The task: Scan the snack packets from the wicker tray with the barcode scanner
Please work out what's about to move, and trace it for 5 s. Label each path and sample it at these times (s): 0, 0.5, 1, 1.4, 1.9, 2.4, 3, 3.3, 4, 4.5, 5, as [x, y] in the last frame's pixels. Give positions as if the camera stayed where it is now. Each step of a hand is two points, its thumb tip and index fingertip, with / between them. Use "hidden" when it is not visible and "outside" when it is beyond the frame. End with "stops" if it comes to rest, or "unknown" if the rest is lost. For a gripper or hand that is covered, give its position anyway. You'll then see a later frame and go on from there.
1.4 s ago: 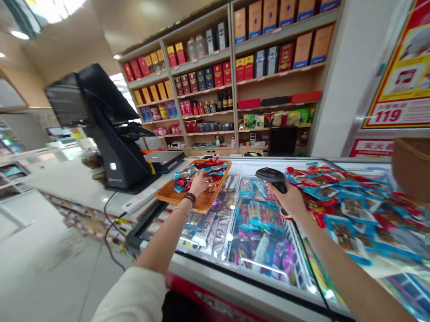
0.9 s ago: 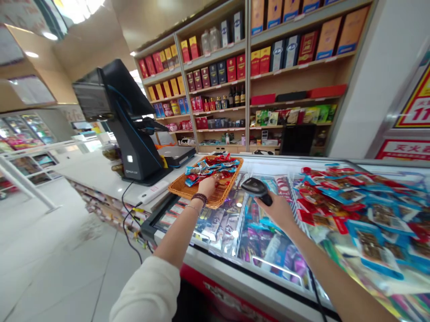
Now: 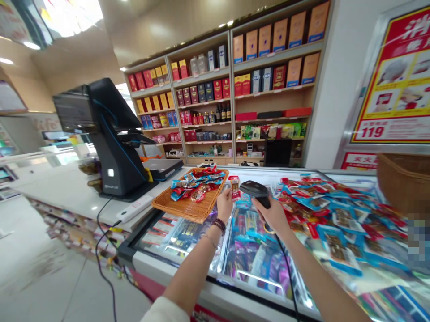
black barcode scanner: [256, 191] [259, 190] [385, 203] [373, 207] [278, 184] [242, 192] [239, 194] [239, 194] [241, 194] [260, 202] [256, 207]
red snack packet: [234, 187] [233, 187] [296, 177] hidden hidden hidden hidden hidden hidden hidden hidden
red snack packet: hidden hidden hidden hidden hidden [201, 191] [202, 191] [200, 192] [202, 192] [235, 183] [232, 191]
left hand: [235, 191]/[235, 188] [235, 191]/[234, 189] [293, 182]/[294, 179] [280, 188]/[280, 178] [208, 186]/[207, 180] [205, 200]/[200, 194] [203, 197]/[199, 192] [205, 193]/[200, 191] [203, 190]/[206, 190] [230, 184]/[229, 180] [227, 193]/[227, 188]
right hand: [252, 197]/[259, 208] [257, 198]/[263, 208] [373, 208]/[385, 226] [366, 215]/[376, 231] [273, 191]/[278, 199] [240, 199]/[243, 204] [238, 202]/[241, 202] [237, 203]/[241, 202] [240, 203]/[243, 207] [260, 210]/[265, 217] [257, 216]/[261, 221]

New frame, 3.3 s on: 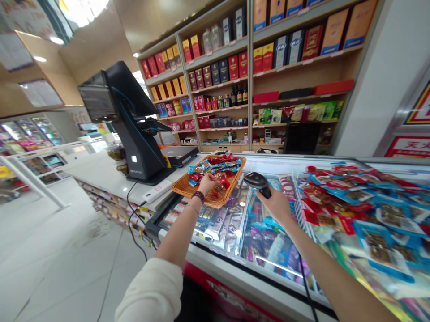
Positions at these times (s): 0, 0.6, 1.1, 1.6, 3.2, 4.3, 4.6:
black barcode scanner: [258, 182] [261, 183] [284, 191] [278, 197] outside [267, 179] [265, 181]
red snack packet: [216, 179] [219, 179] [253, 171] [249, 179] hidden hidden hidden
left hand: [222, 180]/[216, 178] [219, 177]/[223, 177] [248, 172]/[246, 167] [244, 181]/[244, 176] [319, 164]/[313, 157] unknown
right hand: [256, 191]/[260, 190] [260, 191]/[263, 195] [282, 200]/[289, 207] [278, 206]/[283, 212] outside [264, 187]/[270, 195] [263, 189]/[267, 194]

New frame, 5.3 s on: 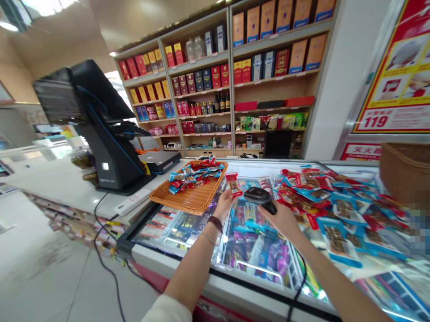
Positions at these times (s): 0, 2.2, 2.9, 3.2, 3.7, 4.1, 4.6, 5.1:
black barcode scanner: [259, 198] hidden [244, 190] [240, 195] [241, 199] [245, 196] [265, 196] [264, 195]
blue snack packet: hidden hidden [179, 175] [189, 188] [194, 196] [204, 179] [242, 190] [238, 188]
left hand: [238, 194]/[236, 189] [223, 175]/[225, 167] [178, 185]/[181, 179] [191, 198]/[193, 193] [192, 202]/[194, 194] [204, 183]/[202, 184] [243, 194]/[240, 195] [237, 191]/[235, 193]

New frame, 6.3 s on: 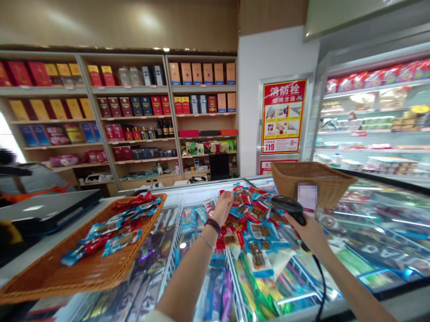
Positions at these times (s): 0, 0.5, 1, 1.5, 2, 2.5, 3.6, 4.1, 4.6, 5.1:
black barcode scanner: [288, 207] [221, 205] [181, 225] [180, 229] [199, 226] [196, 230] [257, 203] [282, 205] [216, 205] [182, 221]
blue snack packet: [122, 241] [122, 241] [105, 244] [130, 218] [176, 227] [174, 227] [203, 208] hidden hidden hidden
left hand: [233, 196]/[229, 189] [155, 215]/[156, 207] [129, 249]/[125, 243] [130, 222]/[134, 226] [174, 232]/[174, 229] [171, 235]/[173, 233] [202, 214]/[200, 213] [233, 200]/[224, 189] [150, 216]/[149, 208] [106, 229]/[102, 227]
right hand: [285, 213]/[294, 226] [217, 214]/[224, 221] [177, 237]/[185, 235] [177, 242]/[185, 239] [198, 236]/[204, 234] [197, 242]/[203, 237] [254, 210]/[259, 219] [278, 211]/[286, 225] [213, 214]/[219, 221] [179, 231]/[187, 234]

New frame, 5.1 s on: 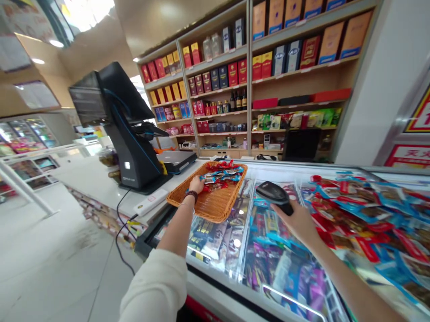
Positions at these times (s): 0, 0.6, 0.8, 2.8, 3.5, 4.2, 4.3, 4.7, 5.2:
black barcode scanner: [274, 195] [265, 205] [270, 204] outside outside [275, 197] [274, 198] [270, 202] [300, 200]
blue snack packet: [204, 179] [221, 184] [233, 182] hidden hidden hidden hidden hidden hidden
red snack packet: hidden hidden hidden hidden hidden [207, 188] [208, 186] [211, 187] [250, 182]
left hand: [205, 180]/[202, 178] [221, 185]/[218, 184] [231, 183]/[228, 180] unknown
right hand: [272, 204]/[277, 209] [266, 216]/[267, 211] [271, 216]/[272, 212] outside outside [273, 206]/[279, 212] [271, 207]/[278, 212] [269, 213]/[273, 211] [295, 210]/[304, 221]

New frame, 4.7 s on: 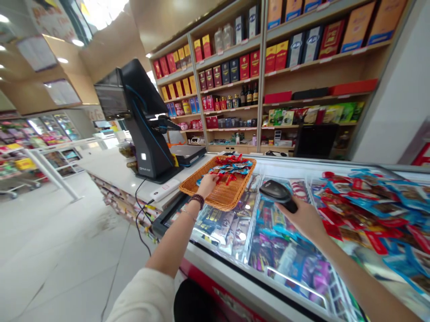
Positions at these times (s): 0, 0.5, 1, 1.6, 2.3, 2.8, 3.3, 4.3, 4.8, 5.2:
black barcode scanner: [278, 193] [308, 192] [298, 197] [306, 193] outside outside [305, 181] [281, 191] [282, 196] [282, 196]
red snack packet: [220, 178] [259, 173] [261, 184] [264, 185] [347, 179] hidden hidden hidden hidden hidden
red snack packet: hidden hidden hidden hidden hidden hidden hidden [217, 179] [233, 181] [225, 182]
left hand: [219, 179]/[221, 182] [252, 174]/[254, 177] [254, 185]/[257, 185] [258, 186]/[258, 185] [339, 179]/[340, 179] [295, 171]/[294, 160] [215, 173]/[215, 165] [216, 181]/[217, 182] [235, 182]/[231, 185] [231, 173]/[232, 175]
right hand: [277, 203]/[281, 202] [303, 200]/[311, 211] [297, 205]/[302, 212] [304, 203]/[311, 212] outside outside [300, 188]/[307, 200] [280, 201]/[283, 203] [280, 206]/[284, 206] [281, 205]/[285, 205]

